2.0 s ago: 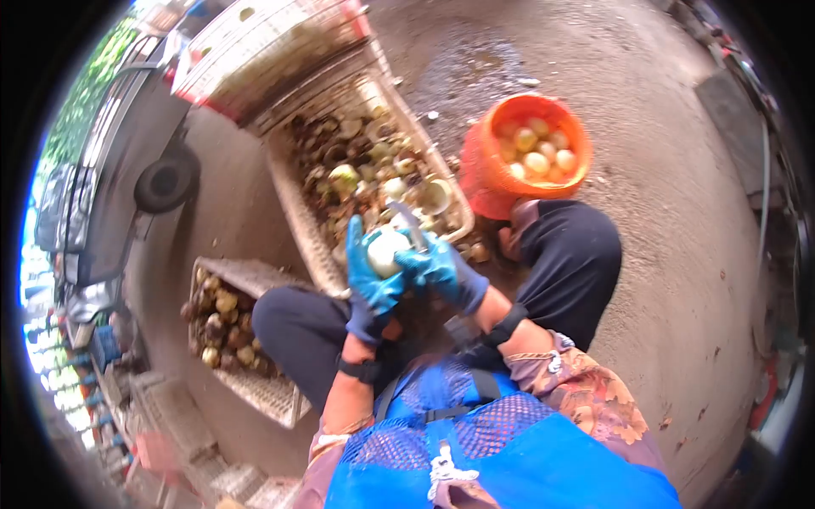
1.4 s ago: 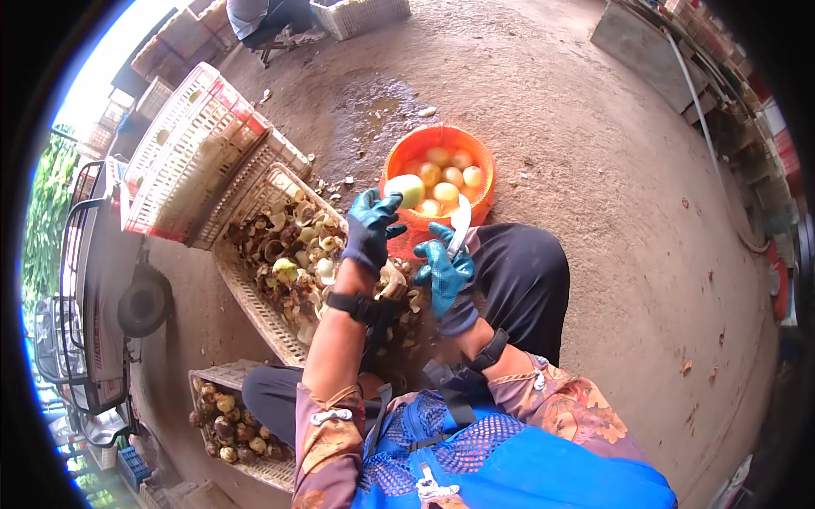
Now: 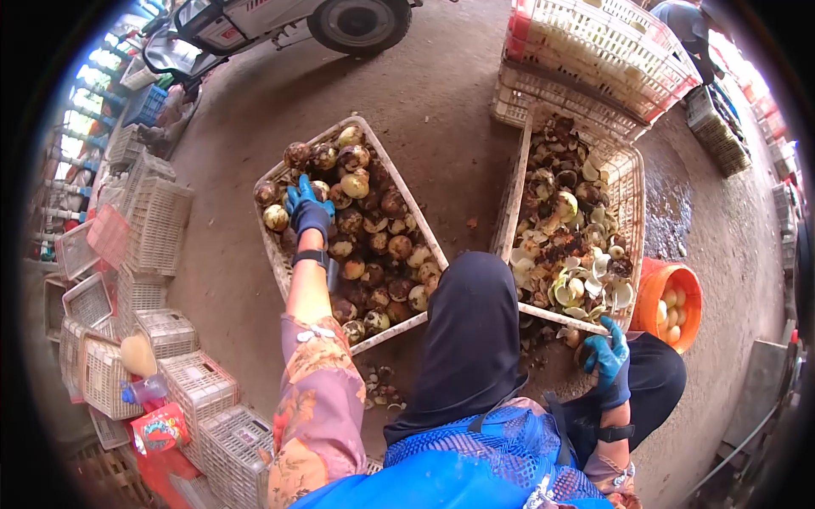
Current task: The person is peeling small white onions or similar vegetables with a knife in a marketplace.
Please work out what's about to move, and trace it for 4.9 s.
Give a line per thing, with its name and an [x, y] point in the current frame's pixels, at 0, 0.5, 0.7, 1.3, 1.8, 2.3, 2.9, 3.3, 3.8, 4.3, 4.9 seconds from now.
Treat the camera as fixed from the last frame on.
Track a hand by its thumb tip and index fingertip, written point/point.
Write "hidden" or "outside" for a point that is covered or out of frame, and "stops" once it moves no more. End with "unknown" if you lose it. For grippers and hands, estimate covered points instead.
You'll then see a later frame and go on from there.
large round onion: [316, 192] [319, 198] [353, 211] [648, 334] [644, 342] [610, 324] [604, 312] [598, 311] [595, 308] [596, 309] [605, 309]
curved paring knife: hidden hidden hidden [639, 313] [639, 323] [617, 331] [592, 330] [582, 321] [595, 315] [584, 317] [583, 325]
left hand: [328, 205]/[303, 176] [310, 197]/[311, 190] [320, 216]/[347, 191] [611, 304]/[626, 302] [613, 325]/[621, 308] [587, 297]/[594, 294] [578, 287]/[585, 283] [575, 284]/[579, 281] [572, 280]/[578, 280] [576, 284]/[577, 282] [583, 282]/[586, 281]
right hand: [598, 339]/[600, 321] [596, 333]/[596, 319] [592, 323]/[588, 307] [627, 343]/[630, 314] [625, 336]/[624, 317] [620, 339]/[618, 324] [590, 351]/[590, 341] [583, 342]/[587, 336] [585, 342]/[582, 332] [580, 333]/[583, 329] [585, 338]/[583, 331]

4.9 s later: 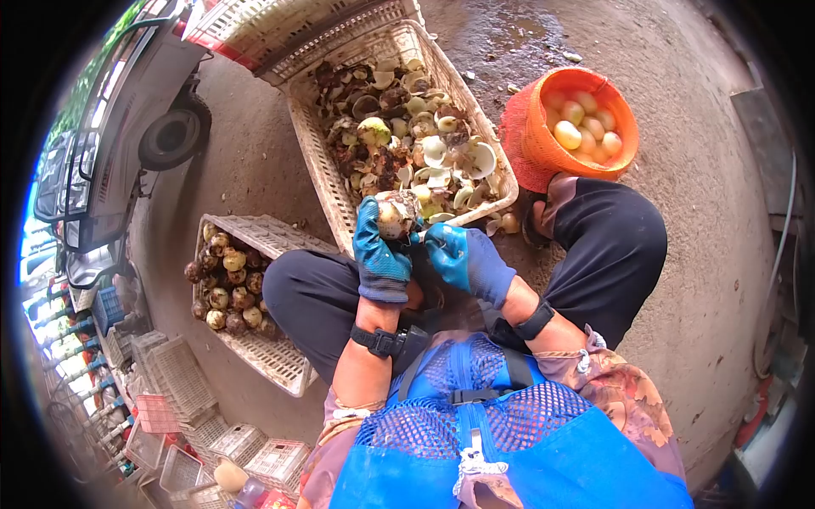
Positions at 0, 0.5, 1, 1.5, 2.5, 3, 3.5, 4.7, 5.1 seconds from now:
curved paring knife: [416, 237] [412, 231] [432, 216] [437, 220] [421, 231] [417, 225] [415, 217] [425, 201] [448, 180]
left hand: [371, 205]/[383, 198] [366, 202]/[377, 196] [364, 197]/[397, 194] [379, 204]/[402, 201] [369, 208]/[384, 200] [365, 207]/[378, 199] [371, 208]/[378, 199] [390, 201]/[393, 196] [381, 207]/[395, 187]
right hand: [429, 248]/[427, 241] [429, 252]/[433, 246] [427, 233]/[418, 241] [434, 238]/[433, 245] [442, 252]/[447, 245] [436, 244]/[443, 234] [421, 242]/[424, 237] [419, 222]/[418, 210] [436, 203]/[428, 195]

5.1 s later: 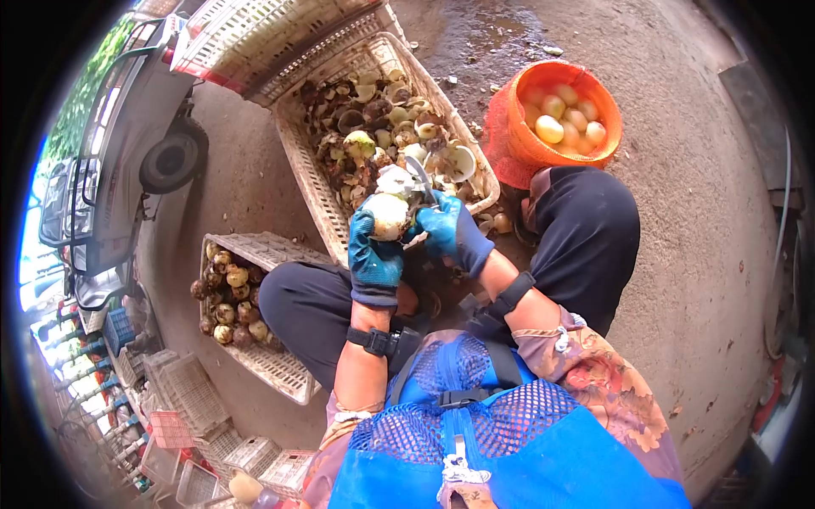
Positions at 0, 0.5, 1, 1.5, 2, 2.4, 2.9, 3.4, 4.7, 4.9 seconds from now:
large round onion: [387, 216] [401, 226] [374, 218] [385, 206] [364, 225] [364, 223] [369, 223] stops
curved paring knife: [425, 186] [431, 172] [453, 167] [420, 214] [394, 229] [393, 238] [394, 228] stops
left hand: [361, 217]/[375, 197] [403, 221]/[393, 205] [362, 226]/[353, 200] [370, 218]/[374, 194] [331, 219]/[355, 200] [340, 221]/[350, 202] [367, 221]/[363, 204] [350, 218]/[364, 205] [345, 220]/[354, 203] [346, 220]/[355, 203]
right hand: [414, 209]/[408, 201] [416, 195]/[415, 191] [432, 190]/[437, 177] [410, 223]/[401, 188] [410, 241]/[399, 215] [415, 250]/[418, 237] [416, 237]/[417, 229] [413, 236]/[414, 220] [423, 241]/[423, 235] [422, 240]/[426, 236]

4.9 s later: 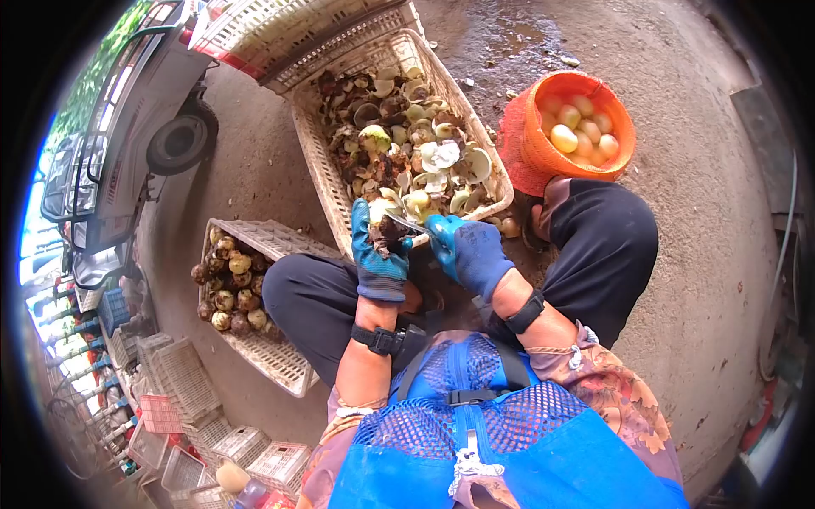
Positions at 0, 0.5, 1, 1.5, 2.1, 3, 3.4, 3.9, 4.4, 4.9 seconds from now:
large round onion: [386, 221] [400, 221] [411, 219] [415, 217] [413, 213] [412, 215] [406, 214] [387, 214] [381, 216] [391, 215]
curved paring knife: [413, 227] [420, 221] [445, 190] [456, 183] [474, 188] [459, 182] [431, 219] [420, 219] [416, 219] [425, 218]
left hand: [360, 213]/[370, 197] [376, 212]/[379, 201] [382, 210]/[404, 197] [407, 221]/[409, 192] [418, 221]/[405, 199] [431, 227]/[402, 200] [426, 226]/[394, 199] [396, 217]/[385, 200] [402, 218]/[380, 202] [412, 219]/[384, 201]
right hand: [435, 239]/[439, 235] [431, 231]/[433, 220] [433, 204]/[431, 207] [440, 195]/[428, 196] [448, 199]/[443, 201] [444, 201]/[432, 201] [442, 233]/[441, 228] [435, 234]/[439, 231] [437, 235]/[442, 229] [444, 236]/[448, 233]

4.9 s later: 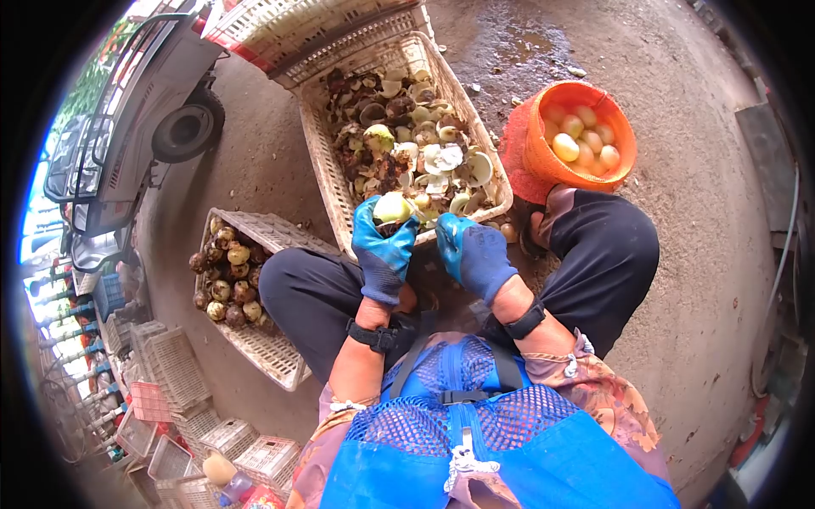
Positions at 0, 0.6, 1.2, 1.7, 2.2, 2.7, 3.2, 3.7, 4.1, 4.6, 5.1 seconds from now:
large round onion: [392, 213] [405, 212] [409, 211] [427, 219] [414, 208] [416, 215] [396, 215] [386, 217] [396, 218] stops
curved paring knife: [425, 218] [429, 221] [454, 189] [475, 181] [445, 188] [452, 196] [430, 213] [413, 222] [416, 218] [441, 202] [443, 205]
left hand: [412, 218]/[386, 198] [423, 223]/[396, 201] [424, 225]/[401, 195] [440, 234]/[419, 204] [429, 228]/[403, 191] [396, 210]/[407, 191] [375, 211]/[387, 199] [375, 213]/[373, 202] [393, 217]/[386, 202] [373, 210]/[392, 198] [375, 213]/[393, 199]
right hand: [442, 236]/[447, 233] [448, 232]/[451, 227] [438, 204]/[428, 208] [458, 193]/[454, 200] [432, 210]/[422, 195] [435, 232]/[426, 195] [433, 226]/[430, 189] [441, 239]/[423, 210] [446, 238]/[431, 208] [444, 215]/[444, 210] [449, 221]/[454, 220]

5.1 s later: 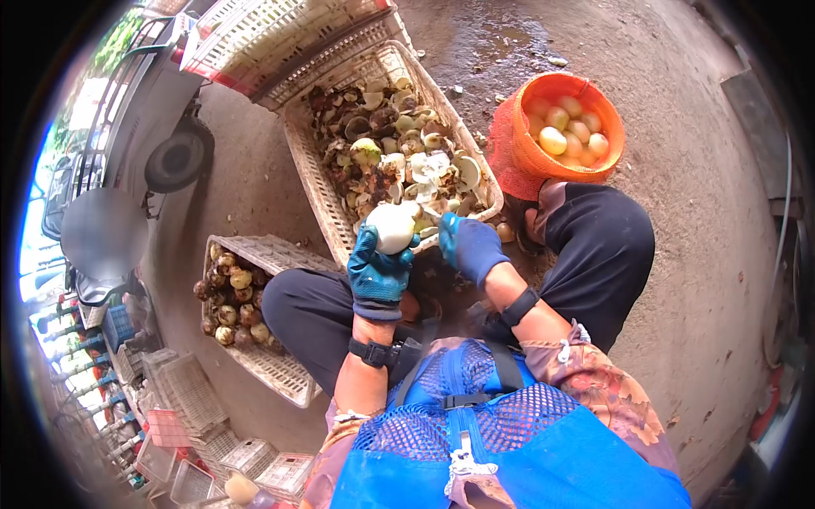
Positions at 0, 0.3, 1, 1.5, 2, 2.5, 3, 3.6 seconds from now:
curved paring knife: [433, 214] [419, 222] [408, 218] [414, 220] [441, 195] [439, 196] [425, 235] [416, 236]
left hand: [365, 230]/[382, 214] [360, 227]/[380, 212] [357, 229]/[383, 213] [359, 231]/[383, 214] [369, 231]/[387, 211] [393, 228]/[379, 206] [363, 226]/[367, 214] [373, 228]/[366, 212]
right hand: [441, 229]/[446, 227] [425, 230]/[426, 228] [422, 239]/[423, 226] [421, 234]/[423, 229] [430, 216]/[430, 199] [421, 217]/[413, 210] [427, 238]/[416, 214] [432, 242]/[414, 217]

